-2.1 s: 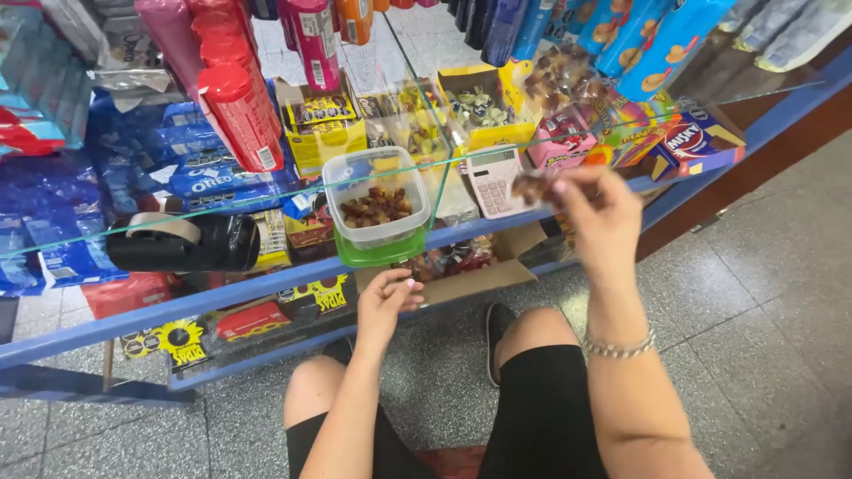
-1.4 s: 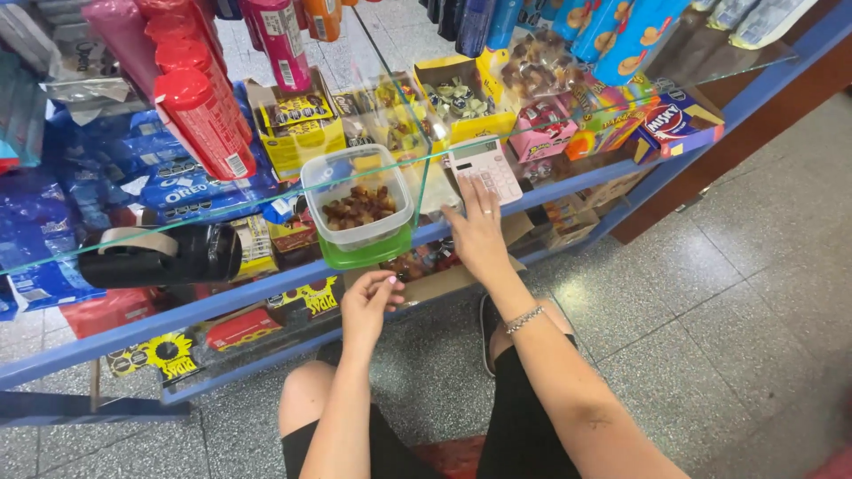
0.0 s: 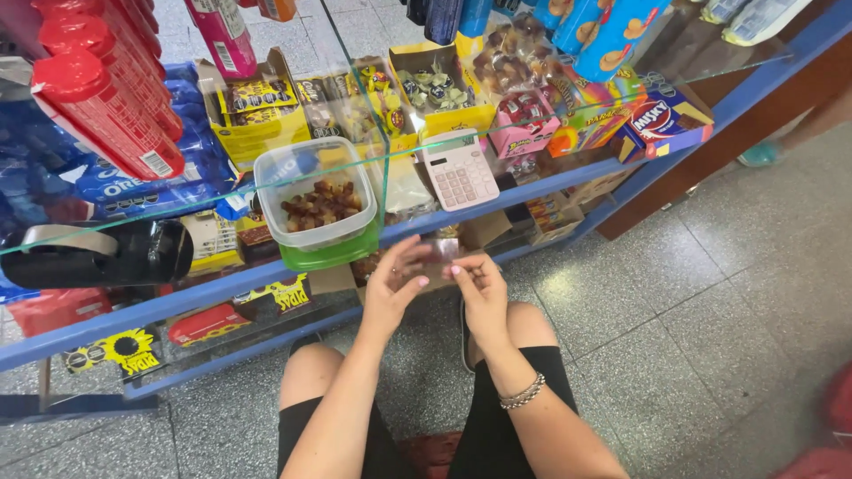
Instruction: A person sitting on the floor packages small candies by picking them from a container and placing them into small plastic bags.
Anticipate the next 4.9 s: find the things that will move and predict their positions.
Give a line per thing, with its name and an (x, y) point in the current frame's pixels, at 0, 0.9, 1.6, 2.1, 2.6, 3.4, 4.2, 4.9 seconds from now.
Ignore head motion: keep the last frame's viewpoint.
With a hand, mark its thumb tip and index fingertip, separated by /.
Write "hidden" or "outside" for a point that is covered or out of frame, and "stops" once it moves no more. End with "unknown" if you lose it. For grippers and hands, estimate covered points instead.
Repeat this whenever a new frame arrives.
small clear plastic bag: (439, 259) (411, 287) (409, 290) (408, 287) (400, 290) (403, 291) (405, 302) (401, 303)
left hand: (432, 277)/(418, 234) (393, 288)/(396, 280) (392, 290)/(390, 282) (388, 288)/(390, 286) (383, 288)/(385, 290) (389, 293)/(393, 295) (409, 297)/(410, 294) (403, 292)/(401, 290)
right hand: (455, 268)/(453, 262) (426, 276)/(423, 278) (424, 279)/(424, 276) (419, 279)/(427, 291) (416, 282)/(421, 289) (419, 280)/(423, 285) (412, 303)/(417, 302) (407, 301)/(403, 292)

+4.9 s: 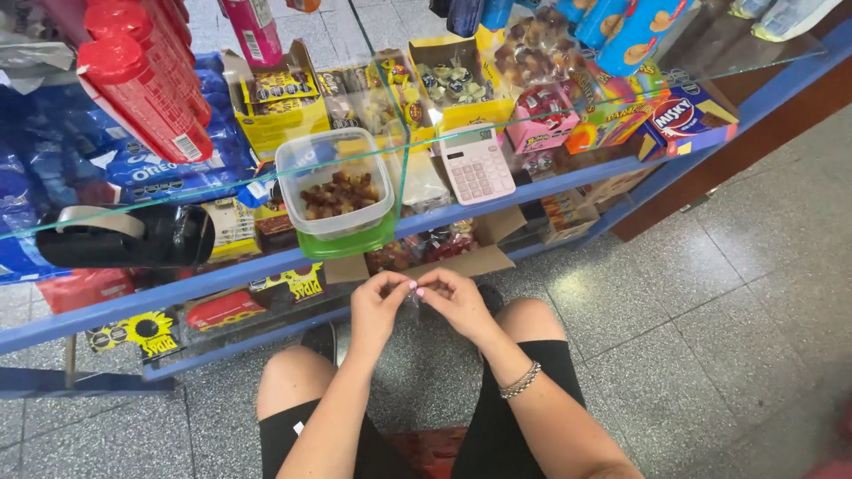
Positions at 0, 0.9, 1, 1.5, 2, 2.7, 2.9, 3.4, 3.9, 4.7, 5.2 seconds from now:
small clear plastic bag: (414, 295) (408, 295) (405, 292) (409, 316) (423, 356) (431, 383) (435, 385) (443, 419) (441, 407) (413, 333) (389, 317)
left hand: (416, 284)/(414, 283) (404, 282)/(399, 288) (404, 283)/(399, 289) (385, 298)/(404, 286) (419, 310)/(414, 335) (417, 346)/(415, 361) (418, 369)/(431, 386) (401, 397)/(442, 414) (416, 369)/(432, 397) (403, 356)/(433, 291) (416, 334)/(427, 289)
right hand: (420, 293)/(415, 284) (425, 286)/(411, 281) (410, 298)/(410, 291) (418, 313)/(408, 314) (436, 325)/(431, 341) (438, 361)/(435, 378) (451, 351)/(439, 377) (449, 362)/(454, 394) (446, 358)/(444, 389) (423, 322)/(406, 333) (407, 310)/(382, 322)

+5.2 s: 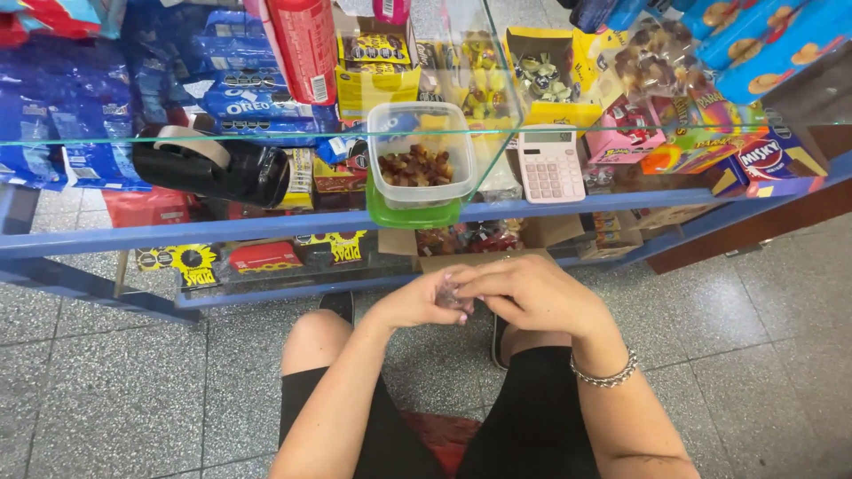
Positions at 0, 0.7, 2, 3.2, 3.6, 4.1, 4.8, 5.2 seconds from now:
small clear plastic bag: (451, 294) (419, 252) (422, 246) (421, 245) (422, 250) (419, 249) (418, 236) (419, 237)
left hand: (465, 317)/(485, 275) (435, 262)/(441, 229) (435, 256)/(434, 224) (432, 257)/(433, 225) (433, 260)/(436, 227) (432, 260)/(435, 227) (426, 245)/(426, 211) (424, 246)/(424, 208)
right hand: (484, 291)/(457, 296) (423, 255)/(422, 253) (412, 153)/(406, 140) (426, 169)/(417, 167) (417, 192)/(397, 181) (400, 191)/(394, 179) (402, 197)/(395, 187) (406, 192)/(391, 178)

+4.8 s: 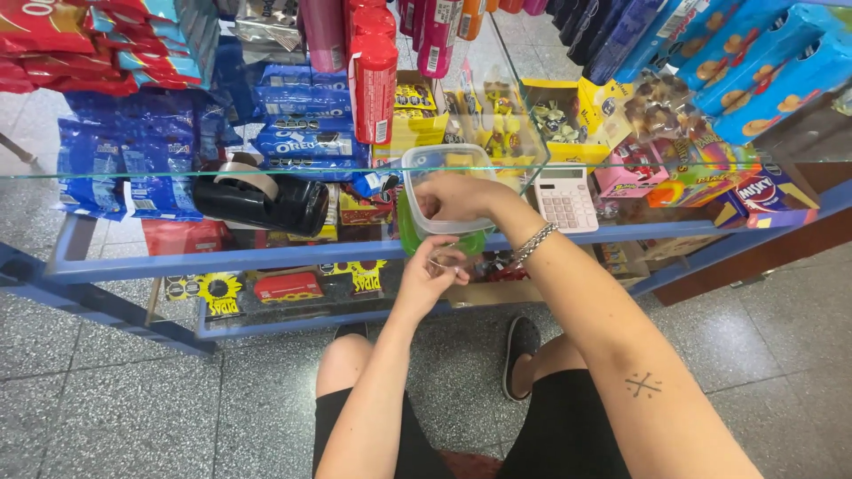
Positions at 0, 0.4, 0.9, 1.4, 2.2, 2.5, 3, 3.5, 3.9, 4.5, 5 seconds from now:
right hand: (432, 227)/(425, 218) (437, 222)/(422, 209) (433, 219)/(426, 212) (453, 226)/(449, 212) (455, 266)/(459, 264) (474, 204)/(462, 204) (456, 221)/(446, 219) (457, 213)/(452, 212) (458, 210)/(452, 210) (460, 251)/(461, 246) (448, 257)/(448, 251)

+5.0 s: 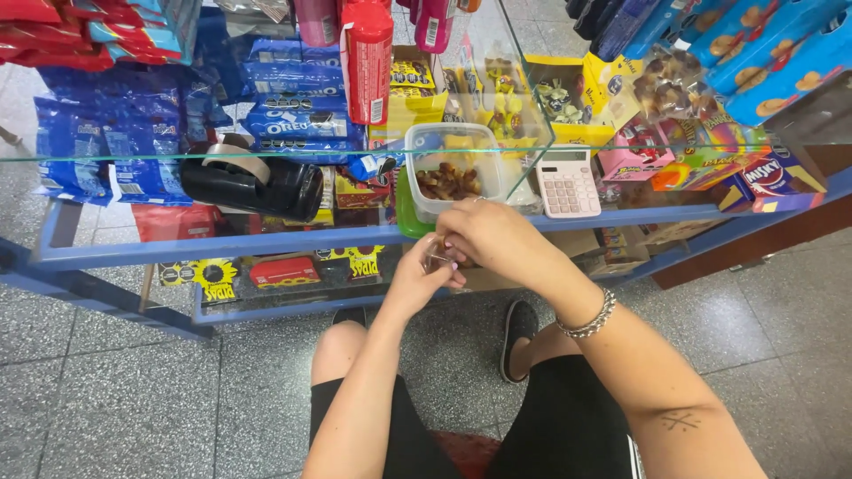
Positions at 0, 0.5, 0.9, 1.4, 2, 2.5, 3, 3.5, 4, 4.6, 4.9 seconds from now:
small clear plastic bag: (441, 258) (441, 264) (467, 271) (466, 269) (470, 275) (496, 269) (494, 274) (495, 282) stops
left hand: (455, 264)/(454, 239) (457, 270)/(459, 242) (477, 286)/(482, 264) (477, 288)/(478, 262) (479, 274)/(479, 258) (489, 277)/(489, 260) (477, 261)/(487, 256) (479, 261)/(490, 256) (496, 285)/(498, 260) (493, 282)/(493, 250) (494, 274)/(497, 266)
right hand: (448, 245)/(447, 239) (451, 259)/(453, 252) (482, 276)/(487, 268) (486, 274)/(493, 270) (477, 281)/(483, 264) (509, 266)/(507, 259) (515, 265)/(510, 265) (517, 265)/(510, 267) (520, 262)/(512, 264) (528, 259)/(519, 262) (517, 261)/(513, 263)

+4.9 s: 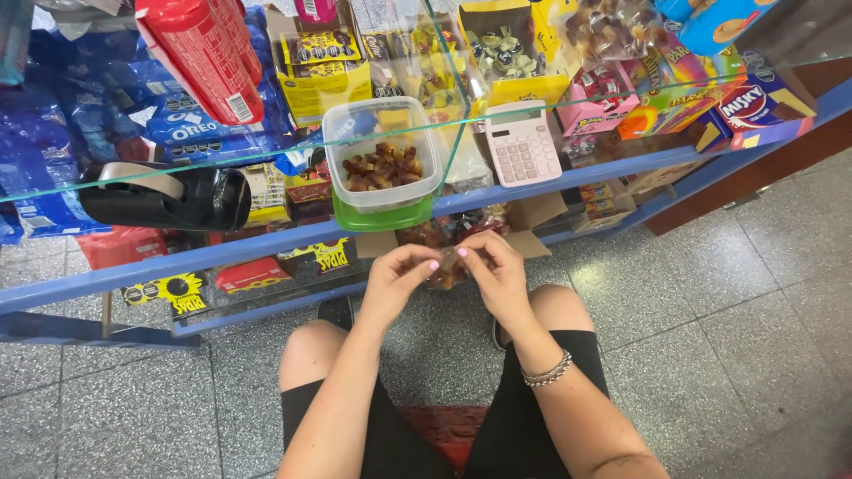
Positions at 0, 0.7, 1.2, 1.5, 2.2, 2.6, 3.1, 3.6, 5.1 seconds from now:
small clear plastic bag: (447, 267) (444, 274) (441, 283) (445, 285) (445, 265) (446, 269) (439, 269) (448, 264) (432, 253)
left hand: (441, 263)/(444, 254) (452, 280)/(450, 260) (452, 279)/(450, 276) (459, 289)/(453, 278) (449, 283)/(441, 247) (451, 282)/(447, 262) (454, 284)/(443, 271) (439, 269)/(442, 249) (431, 258)/(433, 248)
right hand: (462, 246)/(458, 250) (453, 254)/(451, 256) (447, 260)/(445, 266) (449, 262)/(447, 266) (463, 250)/(459, 251) (463, 248)/(458, 253) (455, 253)/(452, 259) (461, 251)/(461, 253) (433, 277)/(440, 257)

